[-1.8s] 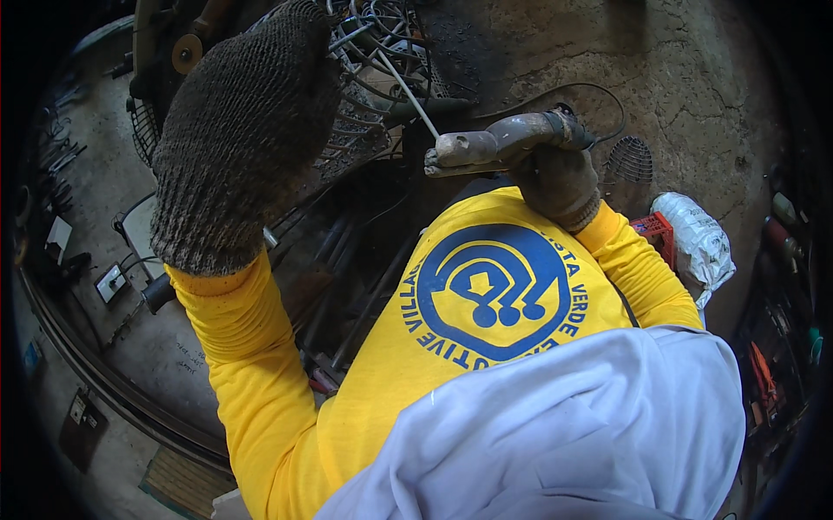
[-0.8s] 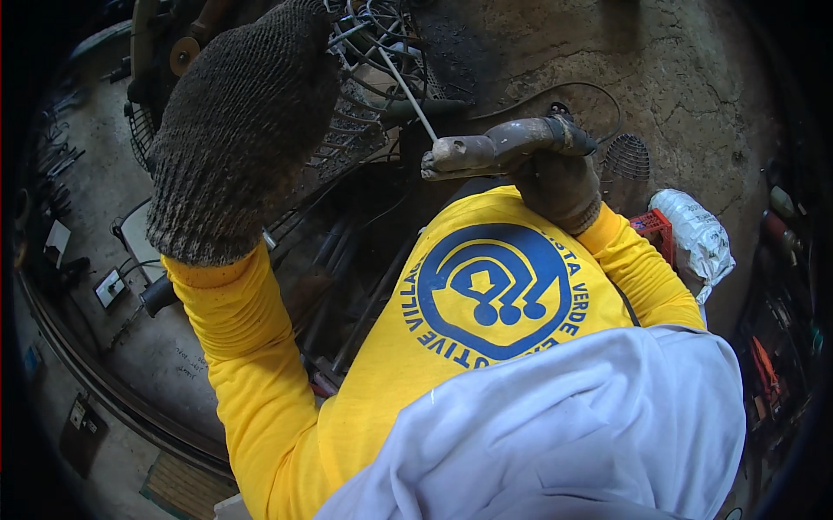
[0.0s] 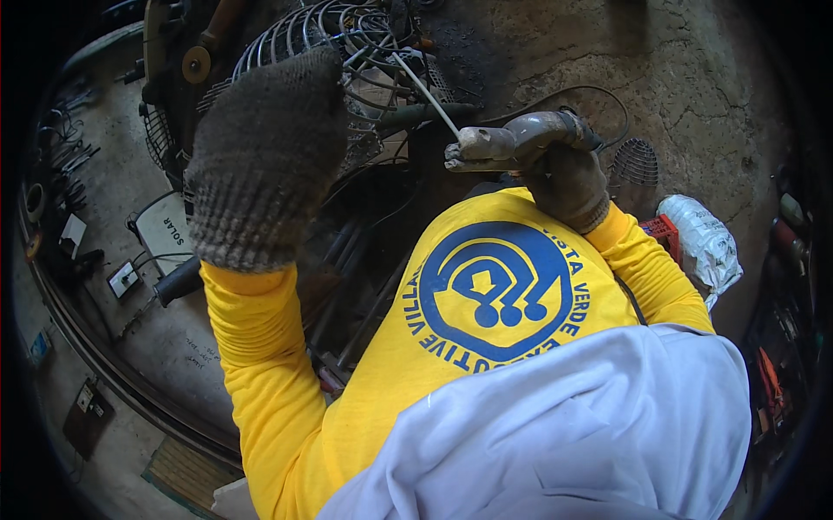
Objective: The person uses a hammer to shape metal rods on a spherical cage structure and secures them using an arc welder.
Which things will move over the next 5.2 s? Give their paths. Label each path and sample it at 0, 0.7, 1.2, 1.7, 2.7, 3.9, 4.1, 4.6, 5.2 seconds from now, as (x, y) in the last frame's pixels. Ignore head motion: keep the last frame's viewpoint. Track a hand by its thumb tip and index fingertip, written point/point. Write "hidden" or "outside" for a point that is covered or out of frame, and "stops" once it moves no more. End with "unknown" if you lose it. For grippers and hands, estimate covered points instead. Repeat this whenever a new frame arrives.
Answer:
welding electrode holder with electrode: (515, 139) (513, 138) (512, 133) (510, 143) (490, 140) (484, 151) stops
left hand: (342, 75)/(331, 74) (324, 77)/(312, 80) (345, 85)/(330, 81) (327, 96)/(316, 86) (334, 97)/(320, 93) (326, 97)/(312, 89) stops
right hand: (520, 163)/(522, 139) (519, 165)/(520, 142) (512, 164)/(511, 141) (515, 170)/(512, 145) (498, 161)/(493, 143) (495, 171)/(487, 155) stops

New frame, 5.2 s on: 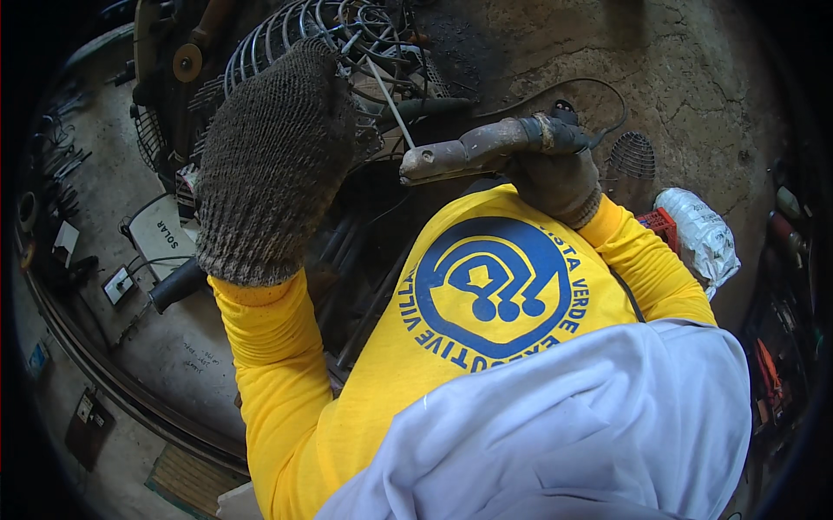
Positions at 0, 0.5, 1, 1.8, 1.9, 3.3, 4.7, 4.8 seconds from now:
welding electrode holder with electrode: (488, 143) (486, 148) (490, 149) (502, 153) (502, 150) (504, 150) stops
short metal rod: (350, 43) (350, 42) (356, 41) (365, 40) (365, 39) (367, 38) hidden hidden
left hand: (333, 86)/(317, 74) (334, 87)/(318, 74) (329, 100)/(334, 79) (347, 76)/(336, 66) (342, 71)/(332, 63) (352, 70)/(337, 65) (350, 69)/(342, 58) (354, 68)/(345, 56)
right hand: (501, 168)/(492, 148) (501, 160)/(488, 147) (495, 156)/(483, 135) (515, 169)/(507, 145) (513, 169)/(505, 147) (516, 164)/(509, 142) stops

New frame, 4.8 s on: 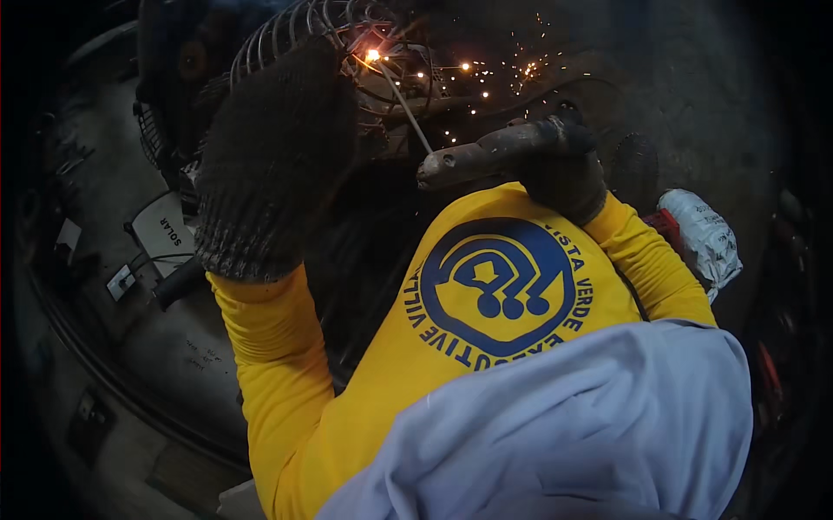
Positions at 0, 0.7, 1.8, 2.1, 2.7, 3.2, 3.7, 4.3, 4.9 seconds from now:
welding electrode holder with electrode: (500, 147) (495, 136) (501, 134) (497, 132) (494, 130) (564, 86) (630, 77) (655, 70) outside
short metal rod: hidden hidden (365, 38) (361, 41) (361, 40) (360, 40) (353, 50) (340, 51) (435, 131)
left hand: (342, 76)/(334, 64) (331, 94)/(329, 80) (346, 75)/(330, 69) (345, 80)/(331, 77) (340, 85)/(326, 64) (343, 75)/(327, 71) (345, 83)/(332, 74) (322, 85)/(307, 81) (417, 214)/(409, 196)
right hand: (510, 164)/(502, 147) (503, 155)/(497, 138) (510, 156)/(505, 138) (506, 157)/(503, 141) (500, 147)/(490, 120) (539, 130)/(551, 100) (592, 106)/(622, 86) (618, 99)/(645, 76) (621, 39)/(634, 4)

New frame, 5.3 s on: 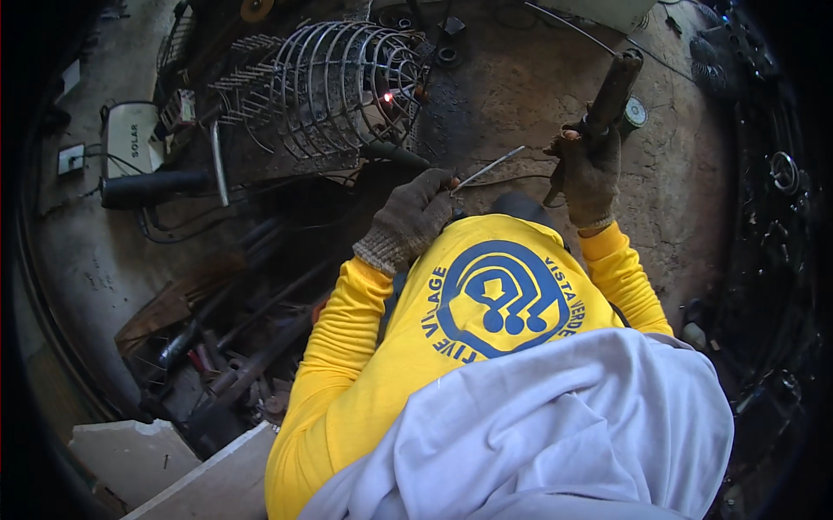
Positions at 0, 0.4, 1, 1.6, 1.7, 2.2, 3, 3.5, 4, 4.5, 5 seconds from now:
welding electrode holder with electrode: (609, 99) (600, 54) (629, 57) (644, 67) (643, 68) (632, 67) (630, 66) (617, 75) (618, 76) (620, 78) (609, 56)
short metal rod: (488, 169) (484, 142) (549, 188) (537, 219) (537, 220) (529, 207) (536, 213) hidden hidden hidden hidden
left hand: (450, 200)/(453, 183) (468, 184)/(468, 175) (541, 213)/(524, 206) (539, 236)/(526, 230) (537, 236)/(525, 231) (529, 232)/(516, 229) (536, 232)/(521, 232) (534, 247)/(518, 243) (531, 247)/(516, 244) (536, 256)/(531, 248) (534, 249)/(520, 252)
right hand: (565, 133)/(585, 111) (576, 97)/(582, 77) (625, 95)/(619, 77) (637, 100)/(633, 87) (637, 100)/(633, 87) (630, 100)/(624, 88) (627, 98)/(622, 89) (616, 107)/(612, 99) (616, 108)/(612, 100) (618, 110)/(614, 102) (608, 89)/(604, 79)

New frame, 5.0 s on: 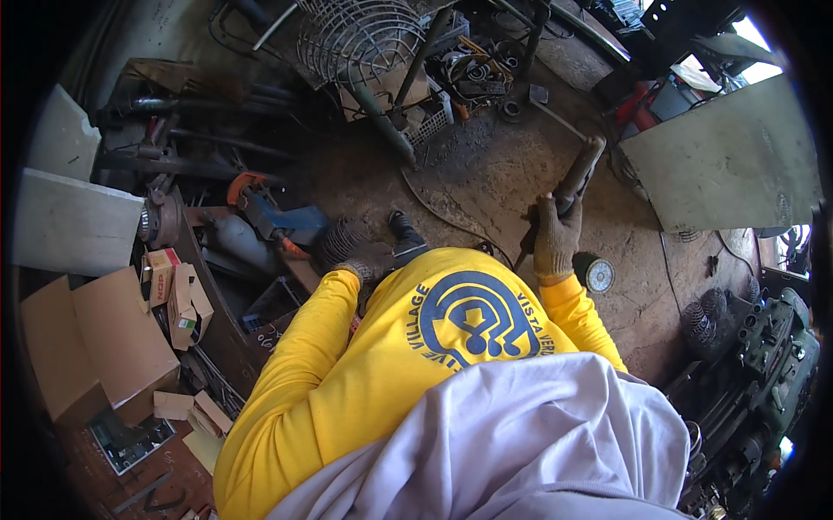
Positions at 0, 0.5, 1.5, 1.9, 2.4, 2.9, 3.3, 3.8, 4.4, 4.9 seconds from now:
welding electrode holder with electrode: (578, 174) (514, 72) (470, 46) (431, 92) (313, 104) (270, 141) (297, 125) (280, 130) (288, 154) (300, 139)
short metal rod: hidden (452, 130) (533, 44) (553, 43) (501, 30) (469, 43) (465, 47) (441, 47) stops
left hand: (396, 266)/(389, 262) (445, 179)/(440, 152) (512, 116)/(495, 95) (497, 147)/(469, 131) (408, 139)/(347, 137) (345, 159)/(325, 152) (370, 134)/(346, 129) (347, 129)/(331, 137) (346, 154)/(324, 162) (357, 143)/(326, 151)
right hand: (547, 194)/(556, 188) (478, 119)/(489, 95) (533, 41)/(508, 48) (547, 49)/(533, 56) (509, 42)/(503, 55) (503, 54)/(494, 61) (487, 62)/(481, 65) (477, 56)/(462, 52) (475, 46)/(455, 42) (474, 49)/(456, 46)

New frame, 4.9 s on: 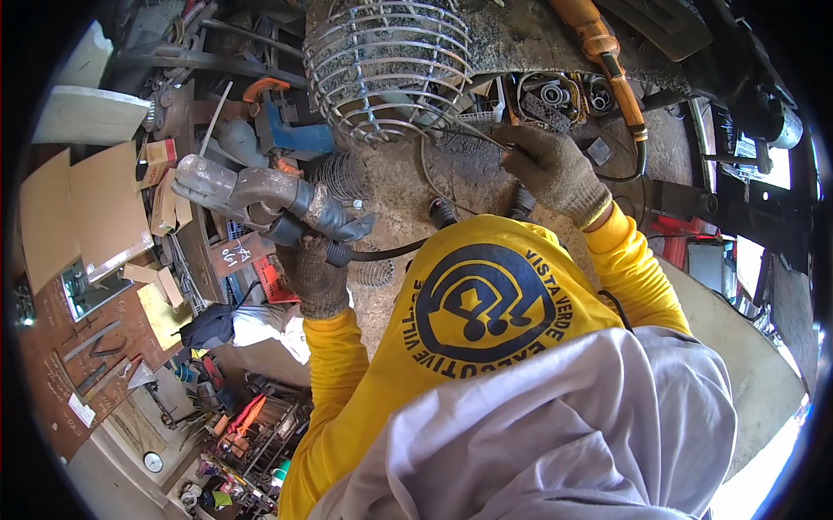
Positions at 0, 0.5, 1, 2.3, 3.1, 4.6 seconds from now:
welding electrode holder with electrode: (260, 200) (269, 200) (355, 150) (570, 92) (609, 152) (571, 122)
short metal rod: (469, 127) (467, 128) (412, 129) hidden (454, 197) (388, 107)
left hand: (306, 241)/(290, 205) (323, 245)/(309, 202) (396, 219)/(380, 170) (515, 172)/(504, 144) (446, 260)/(430, 214) (378, 168)/(370, 143)
right hand: (511, 159)/(497, 135) (501, 164)/(487, 140) (440, 181)/(423, 151) (547, 135)/(531, 133) (567, 190)/(564, 168) (521, 165)/(537, 151)

